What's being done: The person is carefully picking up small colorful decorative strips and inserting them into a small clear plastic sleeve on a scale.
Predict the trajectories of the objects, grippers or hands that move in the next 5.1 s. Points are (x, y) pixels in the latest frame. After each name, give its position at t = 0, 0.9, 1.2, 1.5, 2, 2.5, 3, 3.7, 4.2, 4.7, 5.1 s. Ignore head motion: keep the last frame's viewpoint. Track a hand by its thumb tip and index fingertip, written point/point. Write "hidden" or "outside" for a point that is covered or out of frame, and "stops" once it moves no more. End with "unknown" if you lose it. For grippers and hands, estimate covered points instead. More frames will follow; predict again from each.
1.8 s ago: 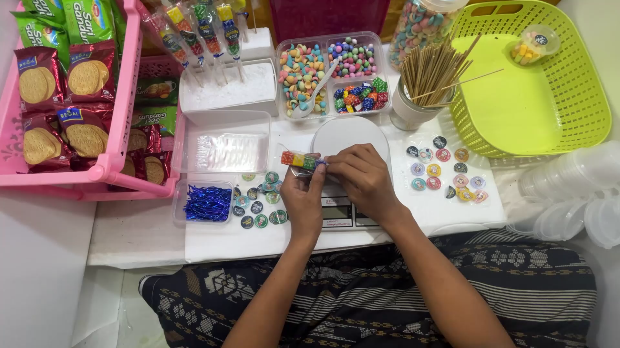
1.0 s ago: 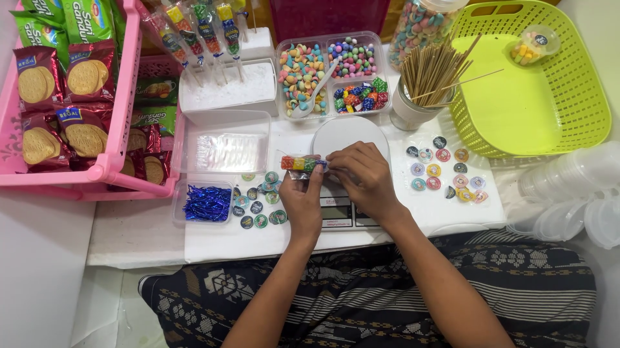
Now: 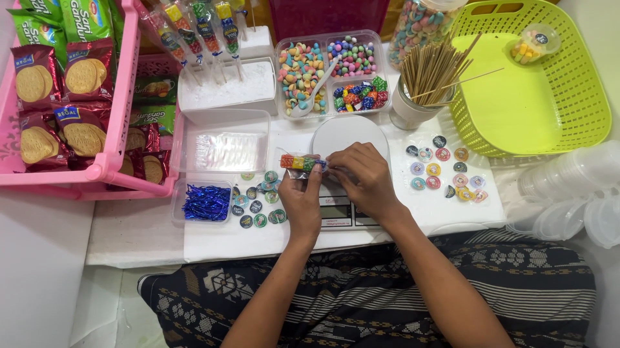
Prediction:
rainbow candy skewer in clear sleeve: (301, 163) (301, 163) (300, 164) (300, 164) (301, 165) (303, 164) (304, 165) (304, 167) (305, 167) (314, 157) (311, 156)
left hand: (320, 166)/(319, 164) (320, 166)/(319, 164) (319, 167)/(318, 164) (320, 167)/(319, 164) (320, 165)/(319, 161) (322, 165)/(321, 162) (323, 165)/(323, 164) (322, 166)/(322, 167) (321, 169)/(320, 167) (316, 175)/(293, 163) (320, 173)/(312, 151)
right hand: (327, 164)/(327, 167) (327, 165)/(326, 167) (327, 165)/(326, 166) (327, 165)/(327, 166) (325, 166)/(327, 166) (330, 166)/(331, 167) (333, 162)/(332, 165) (331, 161)/(328, 159) (328, 160)/(326, 162) (336, 153)/(335, 159) (334, 154)/(333, 161)

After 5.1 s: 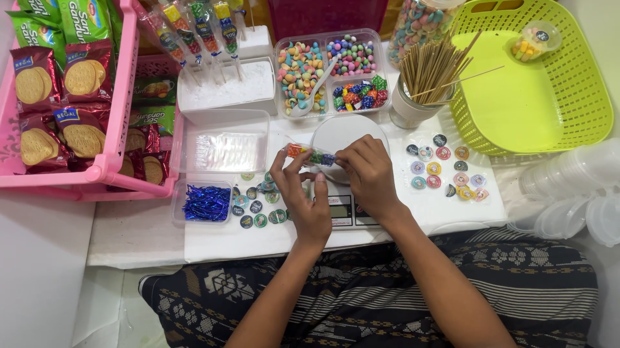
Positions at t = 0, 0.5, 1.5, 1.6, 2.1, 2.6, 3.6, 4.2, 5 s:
rainbow candy skewer in clear sleeve: (311, 155) (308, 154) (320, 146) (321, 146) (322, 143) (321, 142) (321, 142) (322, 144) (310, 177)
left hand: (320, 172)/(311, 150) (325, 173)/(316, 145) (300, 175)/(292, 164) (271, 170)/(272, 165) (213, 199)/(210, 191) (206, 202)/(207, 194) (215, 195)/(214, 191) (235, 177)/(239, 171) (327, 171)/(323, 167)
right hand: (333, 153)/(333, 160) (330, 155)/(332, 160) (341, 147)/(342, 154) (342, 147)/(342, 154) (344, 146)/(343, 152) (343, 146)/(342, 151) (344, 145)/(342, 150) (344, 146)/(342, 151) (335, 166)/(332, 176)

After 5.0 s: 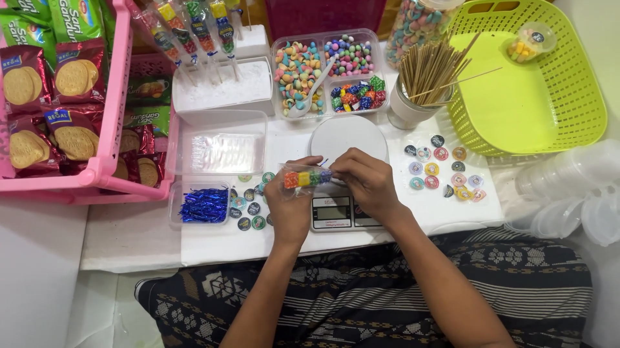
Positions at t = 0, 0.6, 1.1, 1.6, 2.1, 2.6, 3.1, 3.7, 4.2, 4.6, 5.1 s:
rainbow candy skewer in clear sleeve: (308, 178) (305, 180) (308, 168) (307, 163) (310, 190) (305, 196) (317, 157) (313, 191) (309, 221) (312, 167) (317, 144)
blue metallic twist tie: (325, 161) (327, 172) (332, 169) (329, 165) (321, 180) (329, 187) (343, 166) (341, 168) (340, 169) (340, 170) (343, 157)
left hand: (325, 172)/(321, 167) (332, 174)/(327, 173) (330, 175)/(326, 177) (325, 171)/(331, 169) (320, 169)/(318, 173) (327, 193)/(324, 190) (343, 173)/(341, 170) (327, 162)/(328, 163) (327, 199)/(322, 200) (343, 177)/(340, 173) (346, 172)/(342, 165)
right hand: (333, 167)/(330, 176) (330, 171)/(329, 172) (336, 162)/(334, 168) (334, 158)/(330, 165) (326, 174)/(327, 187) (332, 184)/(329, 188) (348, 153)/(343, 160) (332, 157)/(331, 167) (326, 195)/(327, 202) (344, 160)/(337, 169) (348, 151)/(341, 157)

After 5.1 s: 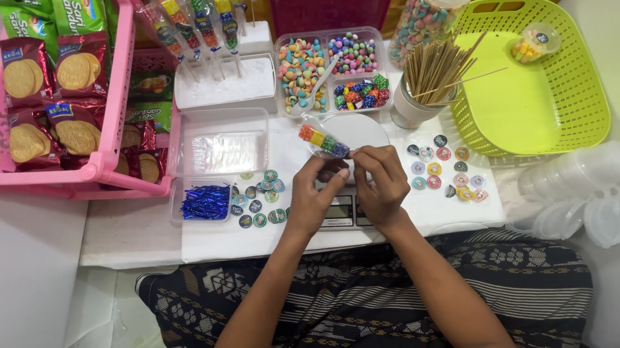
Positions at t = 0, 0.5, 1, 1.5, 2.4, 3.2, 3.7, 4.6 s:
rainbow candy skewer in clear sleeve: (323, 141) (315, 141) (317, 140) (311, 138) (338, 144) stops
blue metallic twist tie: (349, 155) (339, 156) (344, 156) (331, 157) (341, 166) (342, 168) hidden hidden
left hand: (351, 171)/(347, 163) (340, 163)/(344, 162) (347, 163)/(349, 161) (327, 158)/(336, 160) (344, 168)/(345, 173) stops
right hand: (355, 149)/(347, 155) (341, 150)/(336, 160) (345, 153)/(343, 159) (330, 167)/(333, 169) (342, 154)/(347, 163) (351, 148)/(347, 164) stops

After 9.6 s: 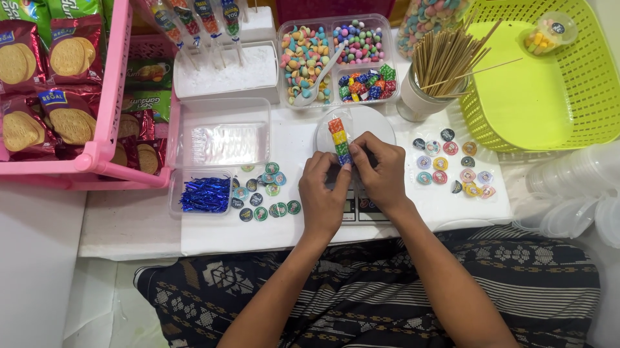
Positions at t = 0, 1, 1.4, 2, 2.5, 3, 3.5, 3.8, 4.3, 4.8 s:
left hand: (348, 164)/(346, 173) (349, 165)/(346, 174) (348, 164)/(346, 173) (348, 165)/(347, 174) (348, 164)/(347, 174) (319, 172)/(321, 163) (274, 198)/(284, 183) (283, 212)/(285, 199) (281, 203)/(286, 192) (286, 206)/(284, 202)

